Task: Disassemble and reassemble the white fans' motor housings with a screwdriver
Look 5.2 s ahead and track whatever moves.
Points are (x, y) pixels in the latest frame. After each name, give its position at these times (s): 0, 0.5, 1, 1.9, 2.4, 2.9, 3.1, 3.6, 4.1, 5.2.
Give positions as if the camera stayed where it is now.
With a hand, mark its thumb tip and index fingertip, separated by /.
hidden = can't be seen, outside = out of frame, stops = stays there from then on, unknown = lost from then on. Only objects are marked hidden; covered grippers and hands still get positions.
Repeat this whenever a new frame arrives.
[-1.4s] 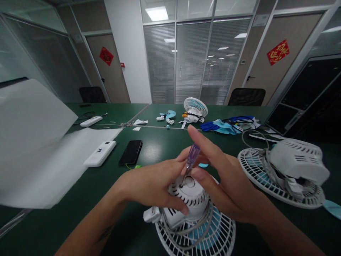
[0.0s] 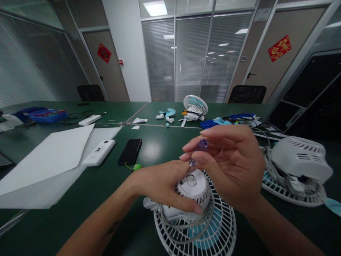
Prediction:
purple-handled screwdriver: (195, 159) (192, 158) (193, 157) (188, 158) (194, 160) (213, 145) (238, 123) (226, 135) (218, 143) (204, 173)
round light-blue cap: (206, 159) (206, 159) (206, 159) (206, 159) (206, 159) (206, 159) (206, 159) (202, 160) (200, 147) (188, 176)
left hand: (209, 217)/(196, 196) (206, 219)/(211, 187) (207, 219)/(207, 187) (209, 215)/(205, 191) (202, 216)/(208, 184) (190, 197)/(208, 176) (187, 190)/(206, 169) (188, 188)/(202, 167) (190, 221)/(200, 171) (189, 217)/(204, 173)
right hand: (191, 154)/(198, 138) (189, 155)/(187, 138) (185, 159)/(187, 141) (191, 156)/(178, 138) (189, 163)/(187, 147) (208, 139)/(222, 126) (242, 110)/(247, 101) (201, 157)/(204, 153) (202, 148)/(202, 149) (192, 174)/(184, 175)

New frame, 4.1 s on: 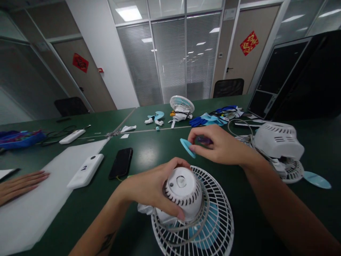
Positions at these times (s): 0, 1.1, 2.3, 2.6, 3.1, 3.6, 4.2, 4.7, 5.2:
purple-handled screwdriver: (203, 141) (193, 173) (195, 170) (188, 178) (188, 172) (197, 169) (193, 160) (193, 161) (191, 163)
white fan with blue blades: (190, 208) (186, 212) (186, 212) (187, 213) (191, 221) (193, 225) (192, 222) (191, 217) (192, 220)
round light-blue cap: (188, 148) (180, 179) (181, 179) (180, 181) (178, 181) (178, 176) (180, 174) stops
left hand: (184, 227)/(191, 171) (183, 223)/(194, 173) (178, 218)/(193, 172) (186, 220)/(194, 177) (196, 206)/(191, 169) (187, 194)/(181, 163) (187, 182)/(186, 164) (187, 182)/(183, 161) (185, 181)/(185, 164)
right hand: (189, 149)/(189, 150) (182, 177)/(174, 179) (181, 178)/(173, 183) (177, 183)/(176, 183) (171, 176)/(177, 173) (178, 181)/(176, 172) (172, 177)/(181, 168) (174, 178)/(176, 172) (170, 174)/(182, 171)

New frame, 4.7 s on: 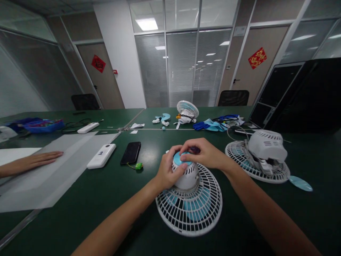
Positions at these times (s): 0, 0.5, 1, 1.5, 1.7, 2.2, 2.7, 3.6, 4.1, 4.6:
purple-handled screwdriver: (194, 150) (192, 152) (194, 152) (196, 151) (202, 154) (212, 168) (288, 210) hidden hidden hidden
white fan with blue blades: (189, 189) (189, 191) (189, 191) (190, 191) (189, 191) (188, 191) (212, 204) hidden hidden outside
white fan with blue blades: (260, 156) (260, 156) (260, 156) (260, 156) (260, 156) (260, 156) (260, 156) (260, 156) (260, 156) (250, 164)
round light-blue cap: (182, 159) (183, 160) (184, 159) (184, 160) (184, 159) (185, 159) (210, 171) hidden hidden outside
left hand: (188, 164)/(186, 151) (187, 163)/(188, 153) (188, 164)/(188, 153) (180, 158)/(186, 152) (180, 157)/(186, 152) (195, 181)/(188, 147) (222, 212)/(210, 156) (318, 183)/(291, 148) (297, 146)/(267, 119) (272, 157)/(255, 133)
right hand: (179, 160)/(180, 158) (176, 158)/(185, 158) (181, 157)/(186, 158) (179, 157)/(186, 157) (188, 163)/(187, 152) (209, 169)/(202, 169) (264, 201)/(258, 194) unknown

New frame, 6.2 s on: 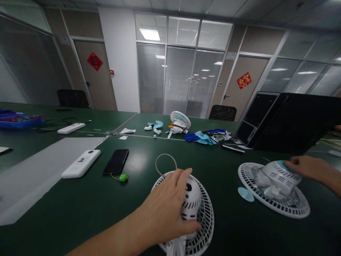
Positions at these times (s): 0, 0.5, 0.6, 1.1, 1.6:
round light-blue cap: hidden (282, 164) (285, 163) (298, 154) (281, 227)
left hand: (198, 230)/(191, 170) (199, 219)/(197, 177) (202, 211)/(200, 181) (204, 198)/(202, 186) (205, 197)/(203, 187)

